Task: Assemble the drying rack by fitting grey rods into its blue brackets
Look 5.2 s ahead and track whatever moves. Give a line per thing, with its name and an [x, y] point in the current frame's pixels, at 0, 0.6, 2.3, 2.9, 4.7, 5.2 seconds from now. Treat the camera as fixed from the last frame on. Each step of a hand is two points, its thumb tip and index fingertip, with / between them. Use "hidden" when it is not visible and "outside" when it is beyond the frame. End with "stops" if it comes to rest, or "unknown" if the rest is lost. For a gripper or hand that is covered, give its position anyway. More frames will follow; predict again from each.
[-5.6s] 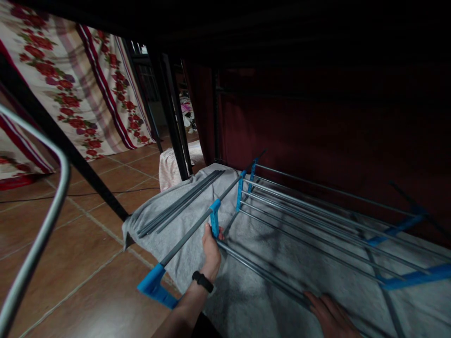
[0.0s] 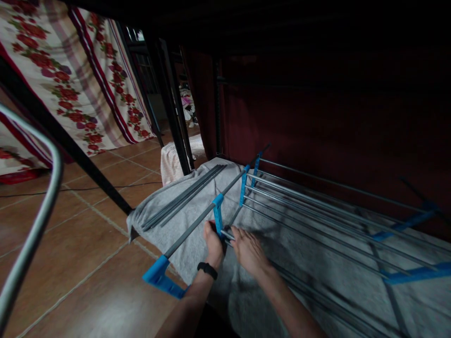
grey metal rod: [275, 269] [292, 279] [301, 277] [302, 277] [301, 285] [302, 283]
left hand: [209, 221]/[217, 226] [223, 247]/[218, 238] [260, 266]/[269, 261] [271, 260]/[264, 253] [270, 267]/[257, 257] [273, 271]/[266, 261]
right hand: [235, 243]/[230, 233] [296, 299]/[287, 281] outside outside unknown

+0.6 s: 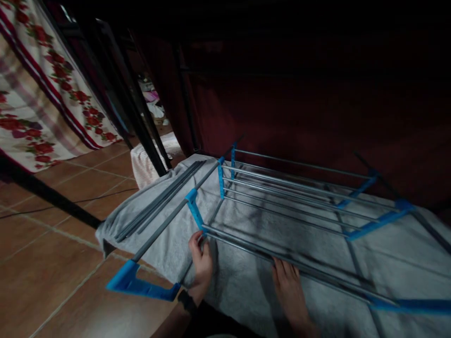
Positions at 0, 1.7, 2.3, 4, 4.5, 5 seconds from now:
left hand: [207, 241]/[200, 234] [243, 251]/[251, 245] [253, 244]/[247, 239] [252, 251]/[241, 243] [255, 253]/[249, 245] [264, 255]/[254, 250]
right hand: [278, 273]/[269, 259] [361, 308]/[344, 294] outside/[407, 295] unknown

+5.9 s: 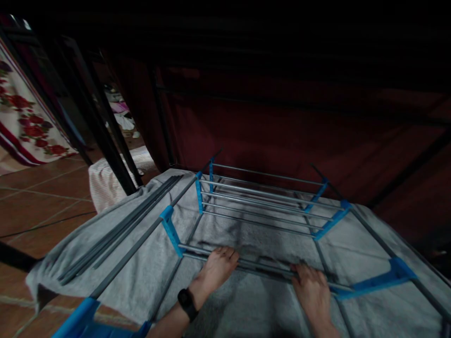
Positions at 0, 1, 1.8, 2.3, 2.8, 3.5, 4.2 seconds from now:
grey metal rod: [257, 265] [253, 260] [247, 259] [252, 262] [256, 266] [257, 265] [260, 266]
left hand: [237, 265]/[236, 265] [232, 261]/[231, 256] unknown
right hand: [296, 275]/[292, 273] [292, 272]/[287, 271] [315, 279]/[307, 273] [318, 280]/[309, 274] [320, 282]/[315, 277] [319, 285]/[317, 279] [294, 282]/[298, 280]

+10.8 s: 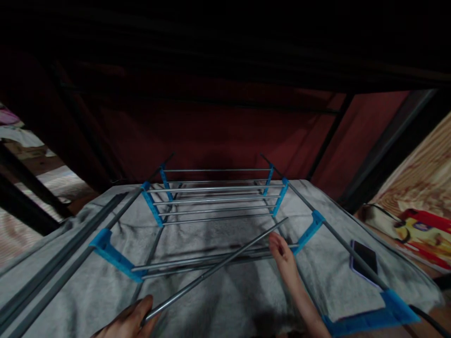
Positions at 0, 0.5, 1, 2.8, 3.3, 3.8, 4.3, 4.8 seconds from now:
grey metal rod: hidden [216, 251] [221, 240] [219, 244] [212, 241] [210, 236] [210, 237] [213, 239]
right hand: [270, 244]/[272, 235] [271, 224]/[273, 223] [271, 224]/[271, 223] [280, 227]/[284, 224] [273, 223]/[280, 219] [274, 217]/[277, 216] [278, 217]/[280, 217] unknown

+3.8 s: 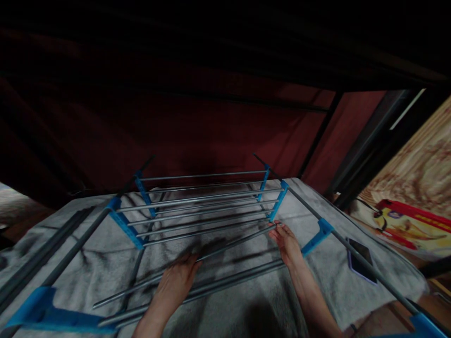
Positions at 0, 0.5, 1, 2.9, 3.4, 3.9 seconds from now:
grey metal rod: [204, 256] [204, 257] [208, 258] [217, 260] stops
left hand: [197, 262]/[200, 259] [192, 263]/[193, 259] [198, 265]/[196, 262] [194, 272]/[175, 278] [171, 271]/[174, 276] [190, 269]/[179, 274]

